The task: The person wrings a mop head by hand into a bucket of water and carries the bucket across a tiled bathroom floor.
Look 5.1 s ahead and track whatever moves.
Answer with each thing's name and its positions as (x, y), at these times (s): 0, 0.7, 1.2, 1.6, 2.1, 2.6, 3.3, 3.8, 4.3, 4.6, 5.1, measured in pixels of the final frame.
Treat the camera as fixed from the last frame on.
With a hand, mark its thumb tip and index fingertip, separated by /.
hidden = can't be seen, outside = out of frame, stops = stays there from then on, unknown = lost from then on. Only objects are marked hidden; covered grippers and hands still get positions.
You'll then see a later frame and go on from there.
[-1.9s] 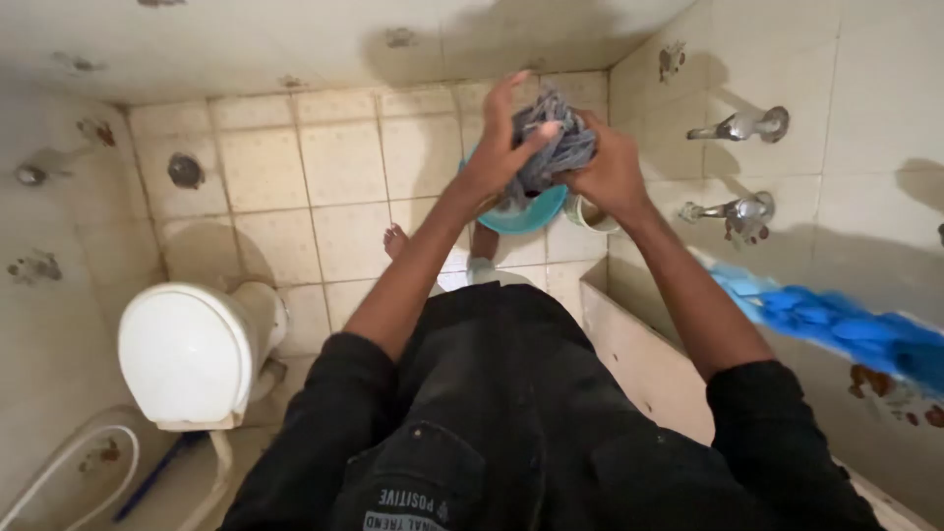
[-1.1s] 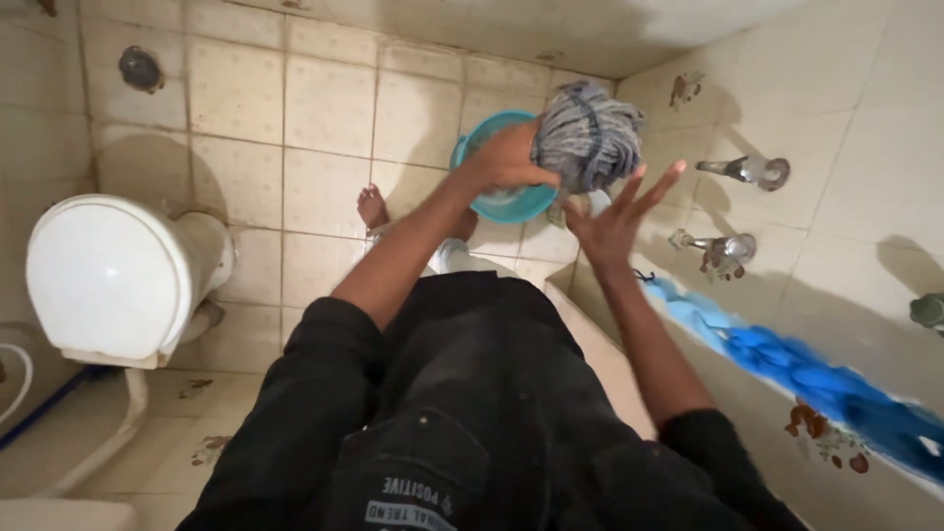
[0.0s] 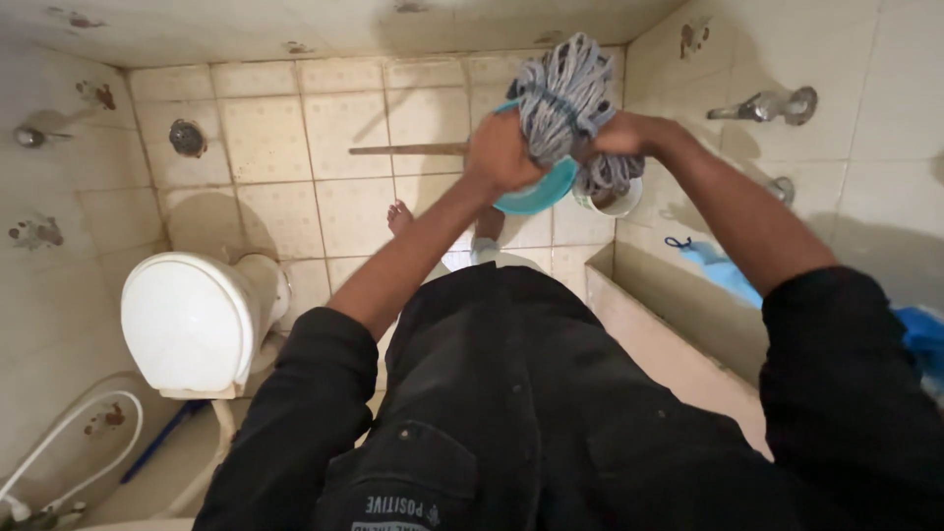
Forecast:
grey-blue string mop with wooden handle: (561, 106) (547, 49) (539, 51) (573, 82) (574, 88) (580, 86) (564, 121) (560, 86) (547, 85) (584, 121) (580, 122)
left hand: (550, 159)/(540, 126) (558, 121)/(550, 86) (529, 144)/(535, 104) (568, 149)/(568, 110) (571, 153)/(562, 122) (559, 161)/(549, 126) (526, 142)/(541, 100) (541, 136)/(542, 94) (534, 140)/(527, 107) (570, 155)/(550, 133) (568, 158)/(547, 134)
right hand: (587, 161)/(594, 153) (534, 127)/(615, 97) (579, 18)/outside (583, 119)/(601, 93) (590, 145)/(585, 125) (606, 122)/(656, 45) (608, 153)/(591, 140) (498, 160)/(585, 116) (572, 116)/(584, 82) (599, 160)/(590, 135) (601, 164)/(597, 126)

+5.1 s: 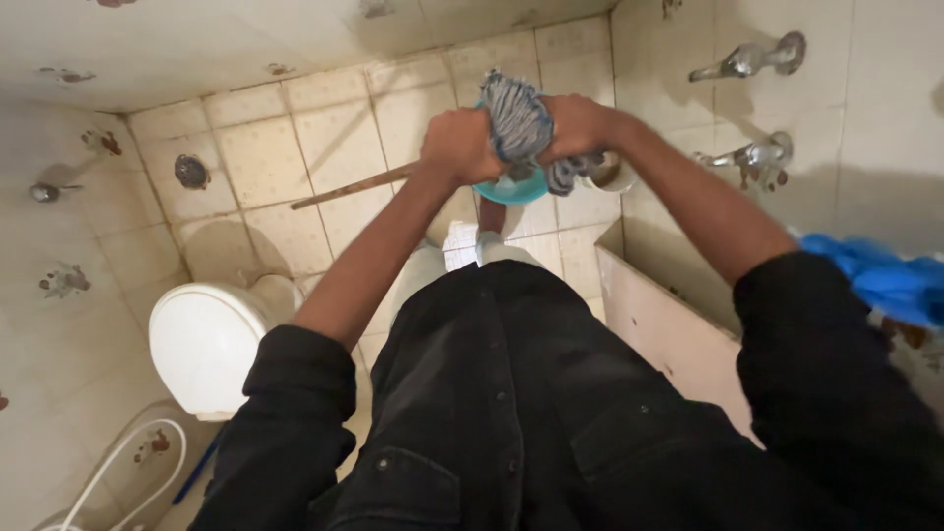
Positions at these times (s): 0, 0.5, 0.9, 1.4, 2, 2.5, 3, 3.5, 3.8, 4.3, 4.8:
grey-blue string mop with wooden handle: (516, 121) (522, 103) (519, 94) (541, 74) (496, 87) (522, 121) (522, 113) (497, 89) (476, 68) (503, 88) (626, 98)
left hand: (505, 161)/(483, 138) (508, 159)/(490, 125) (491, 156)/(483, 126) (502, 120)/(492, 94) (474, 159)/(487, 123) (497, 163)/(489, 131) (504, 157)/(488, 125) (504, 141)/(486, 111) (495, 145)/(474, 120) (497, 148)/(485, 120) (585, 169)/(578, 128)
right hand: (545, 161)/(539, 121) (480, 140)/(564, 89) (522, 137)/(522, 43) (506, 133)/(564, 64) (508, 115)/(510, 48) (550, 189)/(524, 188) (551, 170)/(536, 142) (543, 89)/(509, 78) outside (537, 2)/(486, 20) outside/(623, 12)

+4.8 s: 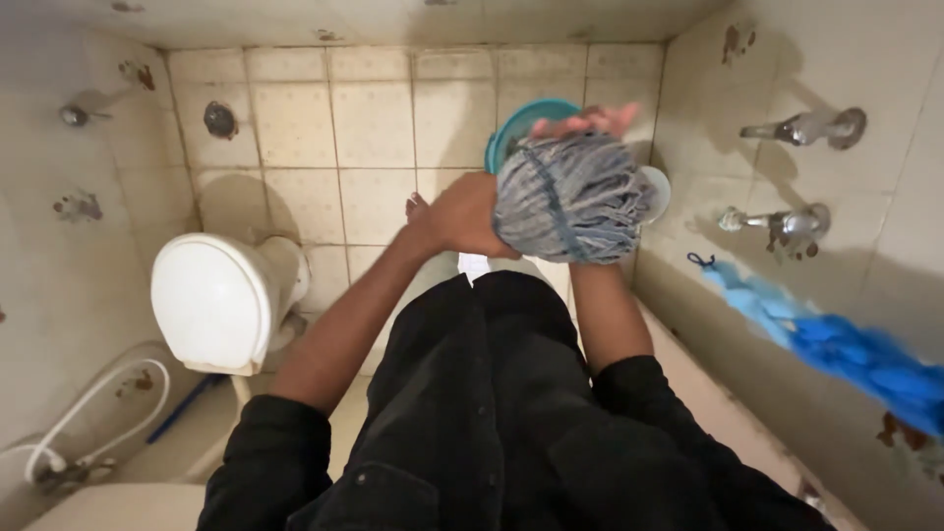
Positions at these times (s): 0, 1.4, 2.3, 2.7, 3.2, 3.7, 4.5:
grey-blue string mop with wooden handle: (568, 198) (546, 113) (487, 128) (381, 212) (269, 435) (206, 511) outside
left hand: (520, 254)/(523, 212) (555, 164)/(524, 101) (465, 210)/(435, 173) (353, 342)/(315, 322) outside outside outside
right hand: (623, 102)/(573, 123) (505, 182)/(609, 122) (460, 170)/(454, 103) (360, 280)/(335, 258) outside/(201, 530) outside outside

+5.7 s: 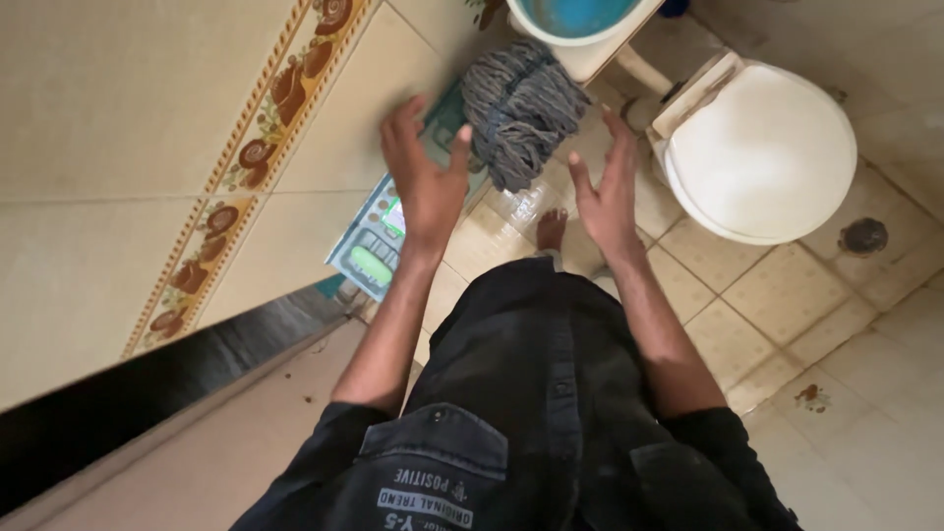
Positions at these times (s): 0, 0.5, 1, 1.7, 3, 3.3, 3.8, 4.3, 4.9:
turquoise plastic bucket: outside outside outside outside outside (651, 501) (655, 467) (679, 466) (701, 445)
left hand: (470, 133)/(426, 98) (743, 411)/(740, 347) outside outside (607, 519)/(604, 516) (586, 482)/(583, 480) (593, 457)/(591, 457) (631, 463)/(627, 462) (660, 438)/(661, 439)
right hand: (574, 155)/(609, 114) (743, 366)/(714, 314) outside outside outside outside (656, 515)/(657, 517) (697, 509)/(705, 516) (737, 478)/(740, 482)

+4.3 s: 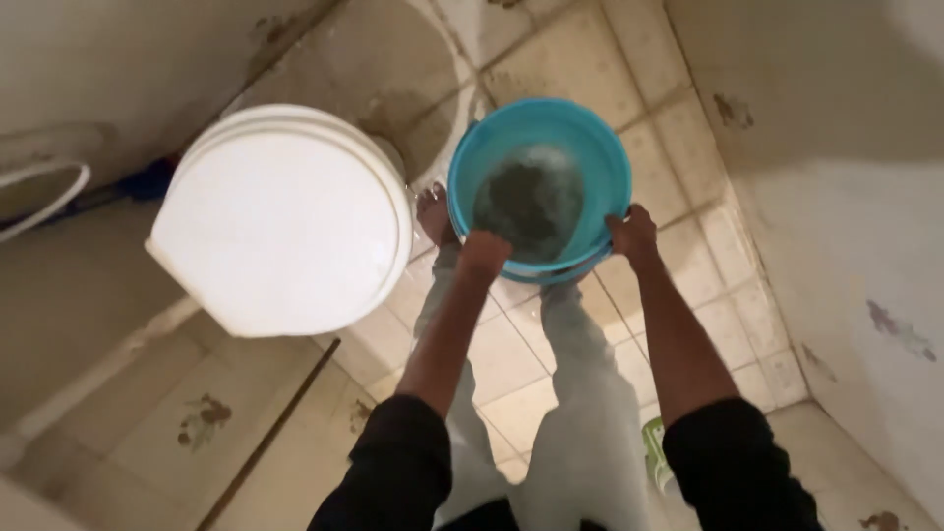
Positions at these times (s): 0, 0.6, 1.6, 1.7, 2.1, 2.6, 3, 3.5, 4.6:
turquoise plastic bucket: (538, 189) (534, 139) (533, 126) (529, 120) (516, 103) (527, 101) (523, 99) (524, 104) (538, 140)
left hand: (502, 240)/(499, 243) (486, 186)/(490, 185) (484, 150)/(486, 145) (490, 159)/(488, 154) (495, 183)/(492, 180) (494, 163)/(494, 167) (492, 154)/(493, 159) (493, 164)/(495, 166) (499, 159)/(498, 164)
right hand: (607, 204)/(625, 201) (608, 126)/(621, 122) (596, 93)/(597, 98) (596, 94)/(598, 94) (590, 100)/(586, 86) (599, 98)/(603, 82) (598, 106)/(599, 90) (598, 100)/(602, 81) (607, 116)/(601, 118)

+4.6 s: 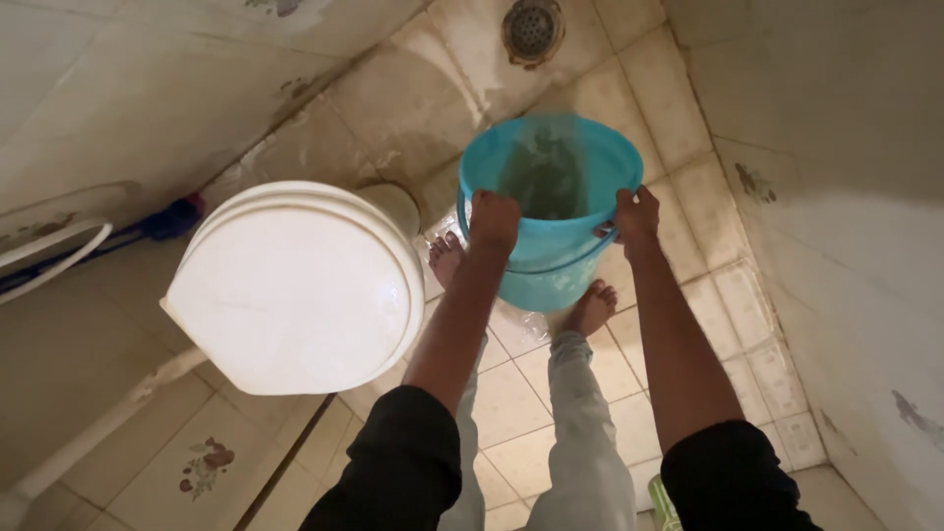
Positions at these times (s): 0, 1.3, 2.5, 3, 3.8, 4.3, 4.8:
left hand: (508, 215)/(506, 219) (508, 204)/(510, 206) (508, 198)/(509, 199) (511, 194)/(512, 196) (507, 189)/(508, 190) stops

